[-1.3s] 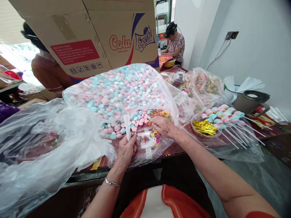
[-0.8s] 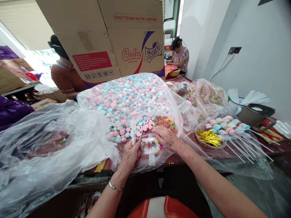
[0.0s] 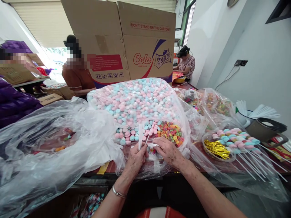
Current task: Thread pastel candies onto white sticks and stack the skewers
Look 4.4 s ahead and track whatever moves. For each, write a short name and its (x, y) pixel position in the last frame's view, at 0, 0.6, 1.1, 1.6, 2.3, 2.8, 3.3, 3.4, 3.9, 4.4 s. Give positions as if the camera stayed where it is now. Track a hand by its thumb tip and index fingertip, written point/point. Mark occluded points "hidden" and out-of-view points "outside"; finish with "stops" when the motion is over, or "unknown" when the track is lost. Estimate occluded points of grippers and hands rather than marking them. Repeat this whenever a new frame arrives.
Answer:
right hand: (156, 146)/(151, 145) (160, 144)/(155, 143) (153, 132)/(151, 134) (157, 132)/(154, 132) (154, 134)/(152, 134) (154, 131)/(152, 131) (153, 125)/(152, 123) stops

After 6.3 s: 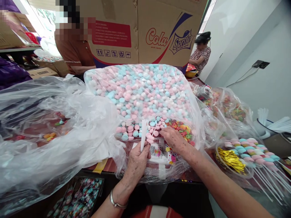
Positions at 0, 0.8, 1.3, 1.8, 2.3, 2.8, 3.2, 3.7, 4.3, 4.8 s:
bundle of white sticks: (144, 135) (146, 135) (145, 135) (145, 135) (145, 135) (145, 135) (148, 136) stops
white skewer stick: (149, 142) (151, 142) (150, 142) (150, 142) (150, 142) (151, 142) (156, 137) (157, 138) stops
pink marshmallow candy: (150, 139) (152, 140) (151, 139) (151, 139) (151, 140) (152, 139) (153, 141) stops
left hand: (148, 145)/(150, 148) (150, 145)/(151, 147) (150, 145)/(151, 147) (150, 145)/(151, 148) (150, 145)/(151, 148) (150, 145)/(151, 148) (151, 146)/(152, 152) stops
right hand: (164, 135)/(160, 137) (163, 137)/(159, 138) (162, 137)/(159, 137) (162, 136)/(159, 136) (162, 136)/(158, 135) (162, 135)/(158, 134) (164, 126)/(161, 126) (164, 127)/(161, 126) (167, 129)/(165, 127) (166, 127)/(164, 125)

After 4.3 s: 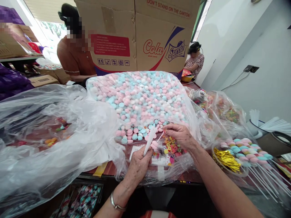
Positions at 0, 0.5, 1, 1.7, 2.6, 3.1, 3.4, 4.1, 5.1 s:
bundle of white sticks: (150, 141) (149, 140) (148, 140) (145, 139) (140, 138) (141, 139) (140, 138) (146, 140) (146, 139)
white skewer stick: (157, 142) (156, 141) (156, 142) (151, 146) (148, 140) (149, 140) (149, 140) (153, 141) (151, 143)
pink marshmallow candy: (154, 145) (154, 145) (153, 145) (151, 145) (147, 142) (148, 142) (148, 142) (151, 144) (151, 144)
yellow gummy ring: (164, 131) (164, 130) (162, 134) (154, 140) (149, 138) (150, 138) (150, 138) (154, 139) (153, 139)
pink marshmallow candy: hidden hidden hidden hidden hidden (156, 131) (155, 134) (162, 127) (155, 133)
left hand: (152, 149)/(153, 156) (151, 149)/(152, 156) (152, 149)/(153, 155) (151, 147)/(152, 151) (147, 146)/(148, 151) (149, 146)/(149, 150) (148, 146)/(148, 149) (150, 147)/(151, 153) (150, 147)/(151, 152)
right hand: (165, 131)/(163, 129) (164, 129)/(162, 127) (163, 135)/(160, 132) (157, 137)/(152, 133) (155, 134)/(153, 135) (157, 133)/(155, 133) (156, 134)/(154, 136) (162, 126)/(162, 125) (155, 135)/(151, 131)

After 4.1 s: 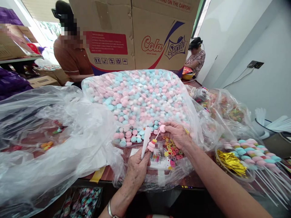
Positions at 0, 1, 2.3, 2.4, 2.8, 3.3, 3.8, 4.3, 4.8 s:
pink marshmallow candy: (162, 128) (155, 135) (152, 136) (152, 136) (152, 137) (152, 137) (154, 137) (157, 139) (157, 139)
orange gummy ring: hidden hidden hidden hidden hidden hidden (162, 127) (161, 130) (158, 134)
right hand: (162, 128)/(163, 126) (155, 138)/(151, 132) (165, 135)/(160, 135) (168, 132)/(163, 133) (163, 135)/(160, 136) (159, 137)/(155, 137) (162, 131)/(159, 131) (162, 131)/(160, 129) (160, 137)/(156, 134)

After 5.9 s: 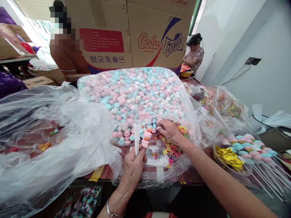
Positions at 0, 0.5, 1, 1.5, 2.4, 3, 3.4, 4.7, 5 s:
bundle of white sticks: (137, 139) (137, 139) (142, 140) (145, 140) (144, 140) hidden hidden (125, 135) (111, 145)
white skewer stick: (145, 141) (145, 141) (149, 142) (150, 143) (149, 143) (210, 140) (256, 137) (267, 147) (267, 147)
pink marshmallow candy: (145, 144) (145, 144) (148, 145) (149, 145) (148, 145) hidden hidden (271, 150) (271, 150)
pink marshmallow candy: (147, 135) (148, 135) (152, 137) (153, 137) (152, 138) hidden hidden (262, 142) (262, 142)
orange gummy ring: (149, 130) (149, 130) (154, 133) (156, 133) (153, 135) hidden hidden hidden hidden
pink marshmallow candy: (159, 128) (160, 127) (160, 126) (158, 128) (155, 132) (208, 132) (251, 132) (255, 137) (255, 137)
white skewer stick: hidden hidden hidden hidden hidden hidden hidden (136, 135) (118, 133)
left hand: (145, 147)/(146, 148) (145, 147)/(146, 149) (148, 148)/(149, 150) (149, 149)/(151, 152) (148, 148)/(149, 153) unknown
right hand: (160, 128)/(157, 128) (154, 131)/(152, 131) (157, 127)/(156, 124) (159, 130)/(155, 125) (156, 135)/(151, 130) unknown

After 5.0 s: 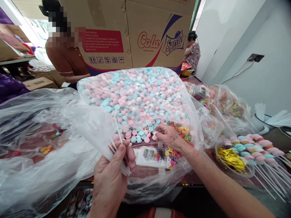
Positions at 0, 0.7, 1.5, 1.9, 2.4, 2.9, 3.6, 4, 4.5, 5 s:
bundle of white sticks: (114, 150) (129, 145) (147, 143) (147, 143) (145, 139) (139, 138) (142, 141) (149, 146) stops
white skewer stick: (121, 138) (141, 146) (153, 143) (155, 144) (149, 145) (146, 145) (150, 148) (158, 146) stops
pink marshmallow candy: hidden (154, 138) (161, 131) (159, 132) (151, 142) (148, 140) (152, 143) (155, 151) (155, 150) (158, 149)
left hand: (128, 143)/(128, 144) (141, 152)/(141, 158) (149, 152)/(148, 165) (152, 152)/(152, 160) (151, 148)/(153, 152) (149, 147)/(147, 151) (152, 151)/(150, 154) (155, 160)/(153, 169) (155, 158)/(155, 163) (156, 157)/(156, 163)
right hand: (157, 134)/(155, 133) (155, 140)/(151, 140) (160, 131)/(159, 127) (161, 134)/(156, 128) (156, 143)/(149, 136) (165, 131)/(161, 130) (162, 133)/(158, 134) (165, 133)/(160, 130) (164, 134)/(163, 129) (166, 135)/(163, 128)

